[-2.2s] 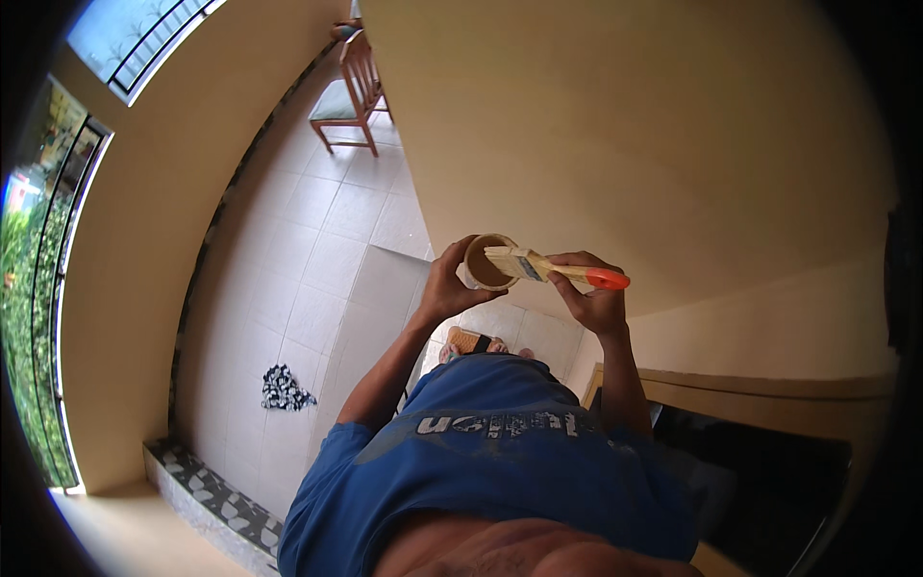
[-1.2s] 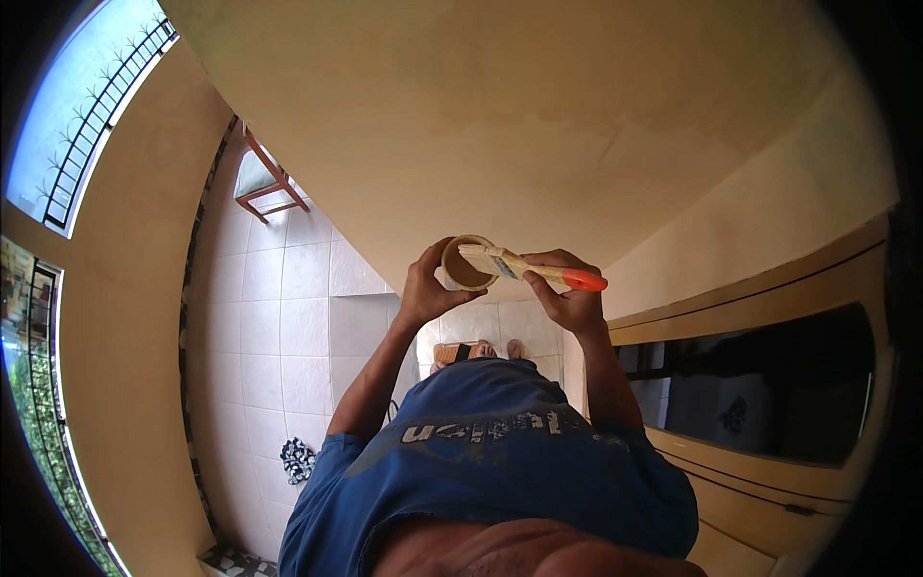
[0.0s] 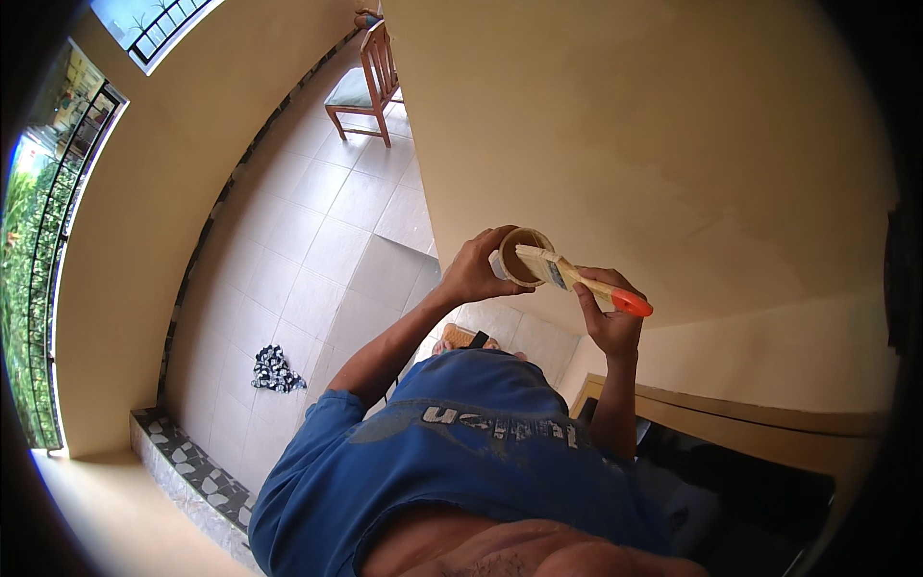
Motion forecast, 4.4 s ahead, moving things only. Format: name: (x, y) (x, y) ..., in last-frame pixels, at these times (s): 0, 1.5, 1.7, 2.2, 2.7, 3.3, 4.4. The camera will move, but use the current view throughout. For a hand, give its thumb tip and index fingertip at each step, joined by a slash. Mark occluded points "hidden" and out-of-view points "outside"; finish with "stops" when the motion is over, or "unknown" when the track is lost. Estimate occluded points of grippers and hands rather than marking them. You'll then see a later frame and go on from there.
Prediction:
paintbrush with orange-tipped handle: (578, 280) (577, 276) (579, 277) (588, 277) (588, 278) (594, 289) (594, 290)
right hand: (578, 284)/(584, 271) (570, 280)/(577, 268) (572, 279)/(580, 267) (582, 280)/(590, 268) (585, 280)/(592, 267) (591, 293)/(601, 282) (588, 293)/(599, 279)

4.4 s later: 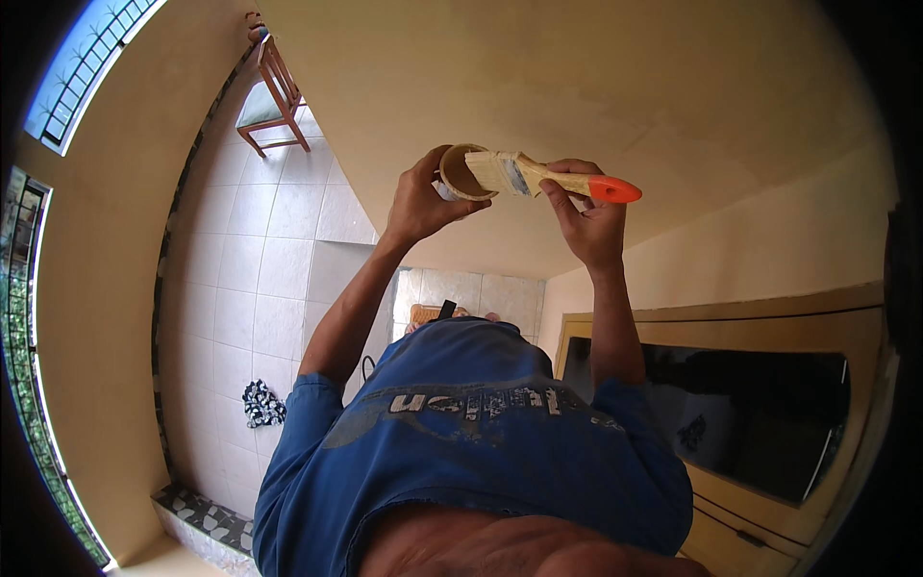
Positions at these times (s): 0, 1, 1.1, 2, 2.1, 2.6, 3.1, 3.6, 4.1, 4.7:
plastic paint cup: (467, 173) (450, 171) (448, 171) (461, 162) (462, 163) (468, 164) (456, 169) (452, 170) stops
paintbrush with orange-tipped handle: (548, 179) (547, 172) (546, 172) (559, 79) (559, 61) (550, 78) (543, 94) outside (524, 75) (560, 17)
left hand: (488, 203)/(459, 149) (476, 198)/(445, 144) (477, 198)/(446, 144) (482, 187)/(451, 140) (481, 186)/(450, 138) (487, 188)/(462, 141) (472, 194)/(447, 149) (470, 192)/(445, 148) (468, 197)/(442, 152) (468, 201)/(440, 153)
right hand: (543, 183)/(549, 168) (550, 171)/(553, 158) (550, 171)/(553, 159) (554, 87)/(556, 71) (558, 69)/(561, 52) outside (541, 102)/(549, 98) outside (523, 79)/(538, 77) outside

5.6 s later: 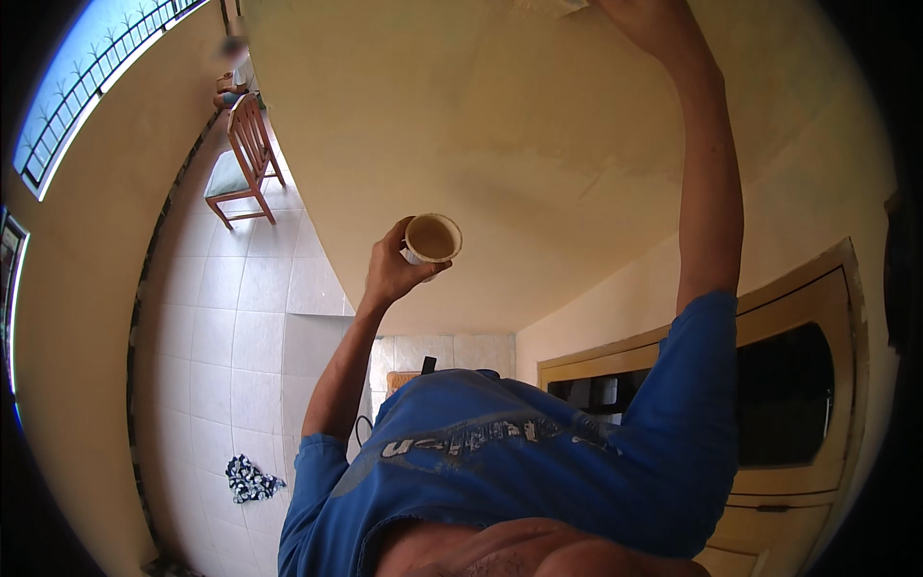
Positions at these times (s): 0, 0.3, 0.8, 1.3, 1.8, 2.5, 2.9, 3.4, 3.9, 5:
paintbrush with orange-tipped handle: (570, 4) outside outside outside outside hidden hidden outside hidden hidden

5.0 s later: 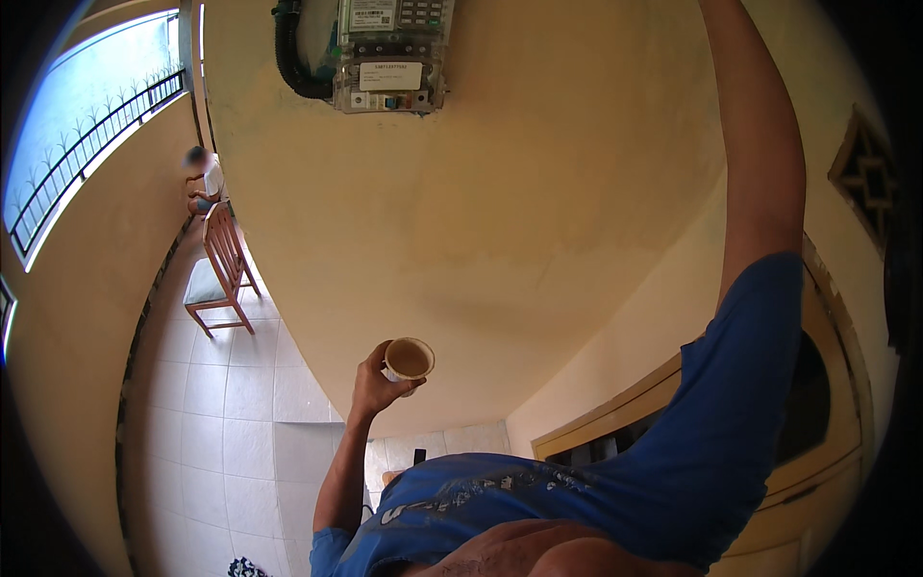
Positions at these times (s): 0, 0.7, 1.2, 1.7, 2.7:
paintbrush with orange-tipped handle: hidden (543, 106) (525, 108) (509, 110) hidden

